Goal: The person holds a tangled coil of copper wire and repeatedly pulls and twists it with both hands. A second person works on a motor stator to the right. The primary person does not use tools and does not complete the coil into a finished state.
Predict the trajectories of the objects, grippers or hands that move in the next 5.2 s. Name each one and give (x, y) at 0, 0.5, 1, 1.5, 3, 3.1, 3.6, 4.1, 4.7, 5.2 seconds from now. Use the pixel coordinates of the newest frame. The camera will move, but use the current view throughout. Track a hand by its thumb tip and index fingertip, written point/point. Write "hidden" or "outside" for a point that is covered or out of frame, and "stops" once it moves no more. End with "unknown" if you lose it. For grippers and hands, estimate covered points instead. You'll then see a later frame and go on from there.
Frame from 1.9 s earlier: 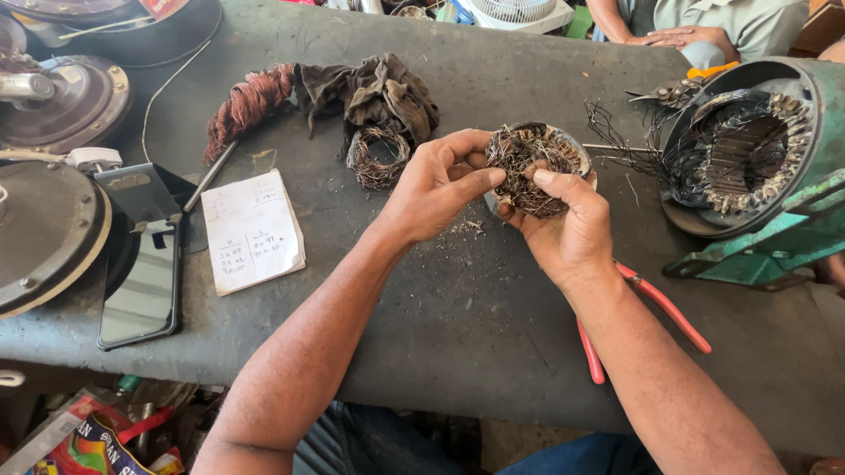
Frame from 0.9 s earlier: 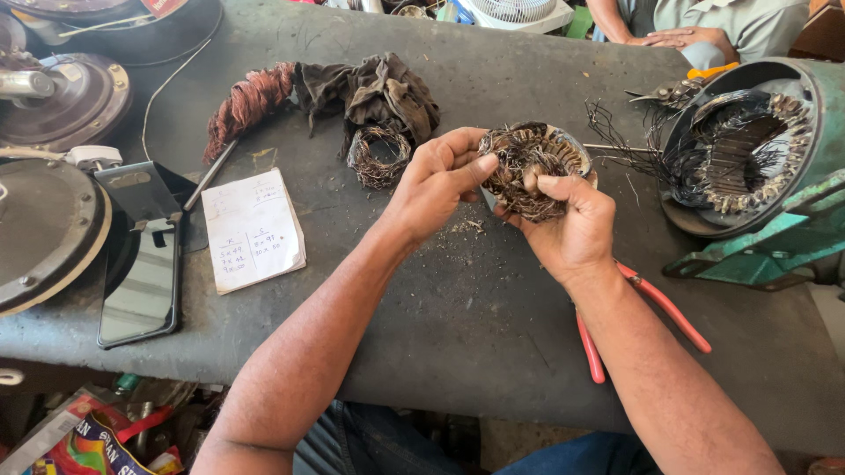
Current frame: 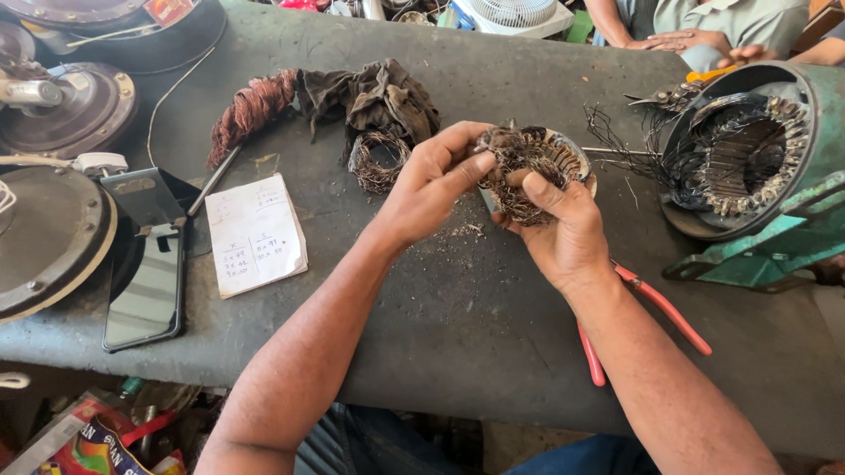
left hand: (491, 157)/(505, 135) (501, 170)/(508, 144) (484, 150)/(497, 142) (482, 148)/(497, 148) (511, 193)/(515, 145) (505, 184)/(512, 149) (492, 181)/(511, 154) (498, 188)/(510, 145) (492, 153)/(506, 160) (485, 148)/(497, 164)
right hand: (536, 177)/(521, 168) (526, 179)/(521, 162) (533, 179)/(522, 163) (553, 186)/(529, 164) (535, 184)/(525, 163) (539, 186)/(532, 165) (545, 199)/(533, 180) (534, 178)/(520, 169) (546, 167)/(532, 182) (548, 173)/(530, 176)

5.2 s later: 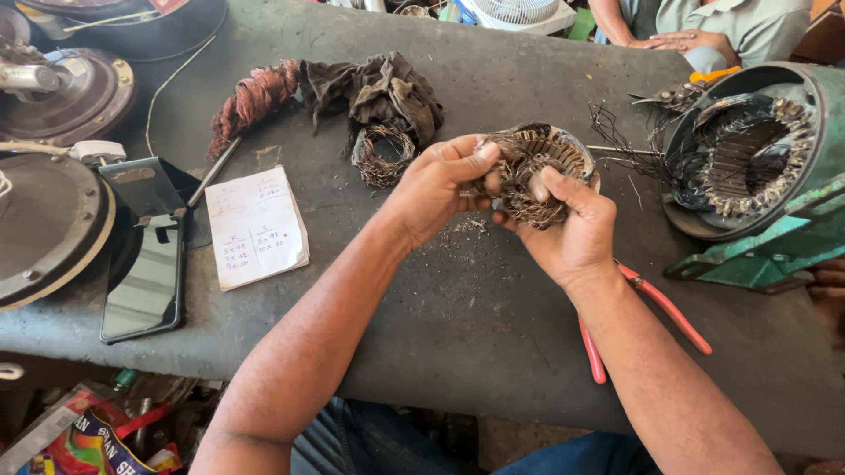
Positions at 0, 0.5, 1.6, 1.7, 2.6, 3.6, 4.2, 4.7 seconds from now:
left hand: (492, 144)/(504, 160) (498, 152)/(515, 150) (505, 161)/(519, 166) (506, 162)/(519, 171) (503, 160)/(504, 163) (506, 169)/(515, 151) (504, 160)/(514, 151) (506, 161)/(514, 148)
right hand: (555, 169)/(537, 173) (530, 185)/(525, 169) (549, 197)/(532, 167) (554, 205)/(529, 166) (575, 192)/(541, 167) (537, 184)/(530, 161) (543, 191)/(529, 161) (534, 185)/(532, 159)

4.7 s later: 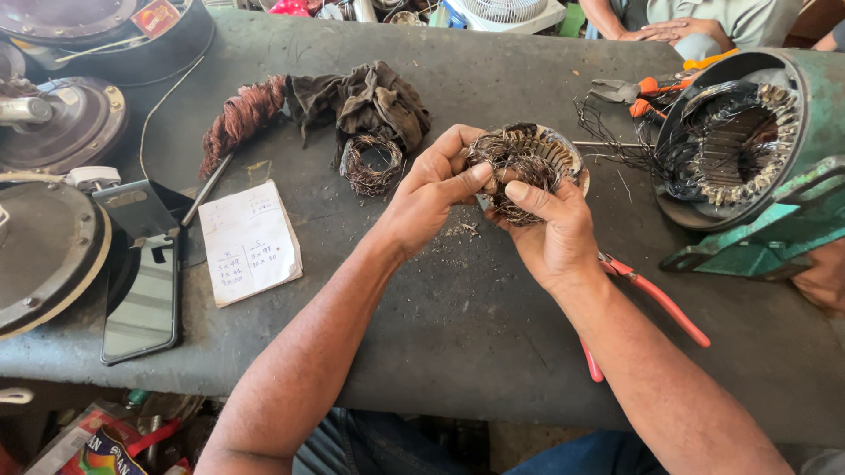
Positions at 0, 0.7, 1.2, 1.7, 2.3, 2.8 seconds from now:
left hand: (488, 165)/(497, 152) (504, 191)/(513, 149) (507, 197)/(509, 149) (507, 201)/(503, 152) (482, 154)/(498, 161) (484, 162)/(491, 165)

